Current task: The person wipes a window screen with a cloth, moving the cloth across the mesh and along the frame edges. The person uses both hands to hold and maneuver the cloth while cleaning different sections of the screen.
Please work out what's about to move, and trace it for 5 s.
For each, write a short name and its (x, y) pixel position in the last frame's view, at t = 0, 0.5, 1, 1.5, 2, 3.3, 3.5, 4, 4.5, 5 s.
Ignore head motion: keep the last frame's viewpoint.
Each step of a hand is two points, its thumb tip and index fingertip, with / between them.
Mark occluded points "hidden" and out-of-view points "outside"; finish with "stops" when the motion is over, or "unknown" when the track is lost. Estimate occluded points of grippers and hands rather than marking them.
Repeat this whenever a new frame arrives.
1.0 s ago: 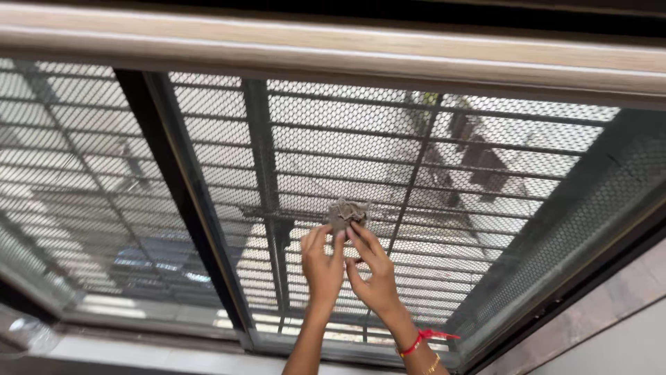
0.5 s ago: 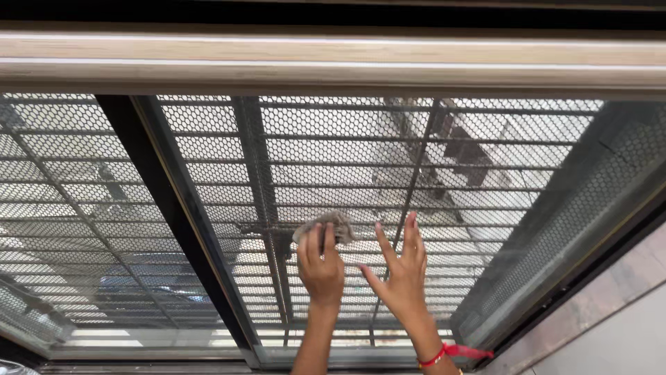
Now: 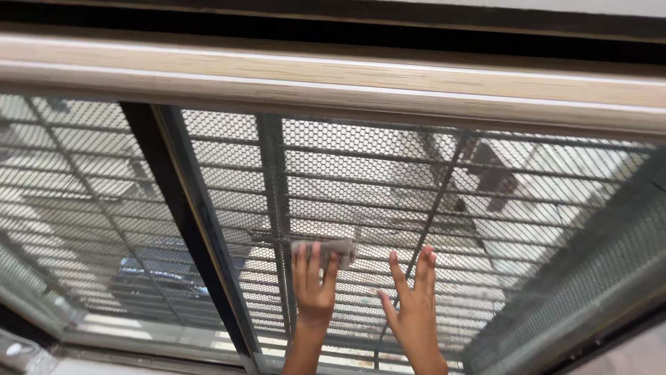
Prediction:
gray cleaning cloth: (323, 251) (269, 231) (243, 235) (256, 242) (290, 247) (236, 216) (300, 227) (335, 217) (256, 213) (262, 223)
left hand: (328, 258)/(333, 249) (275, 242)/(270, 228) (255, 241)/(248, 228) (265, 246)/(254, 235) (291, 253)/(282, 239) (254, 228)/(239, 221) (306, 237)/(292, 227) (337, 231)/(328, 222) (282, 227)/(272, 227) (284, 231)/(281, 231)
right hand: (379, 291)/(392, 254) (393, 289)/(402, 254) (393, 288)/(405, 253) (393, 289)/(408, 254) (394, 289)/(408, 254) (397, 288)/(402, 257) (391, 291)/(399, 259) (385, 295)/(400, 258) (388, 299)/(402, 260) (397, 298)/(406, 260)

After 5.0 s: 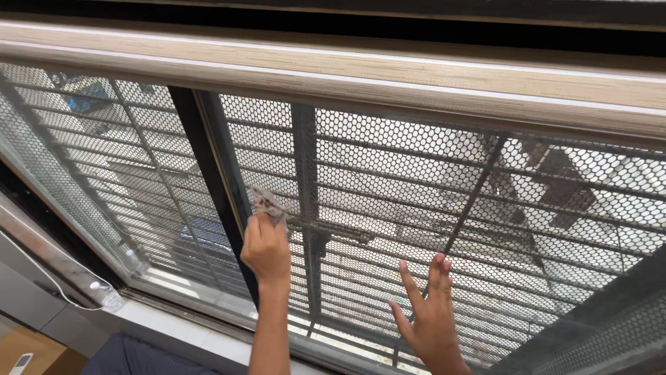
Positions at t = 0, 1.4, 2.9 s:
gray cleaning cloth: (268, 206) (365, 246) (293, 227)
left hand: (288, 217)/(285, 217) (351, 262)/(347, 257) (304, 241)/(290, 230)

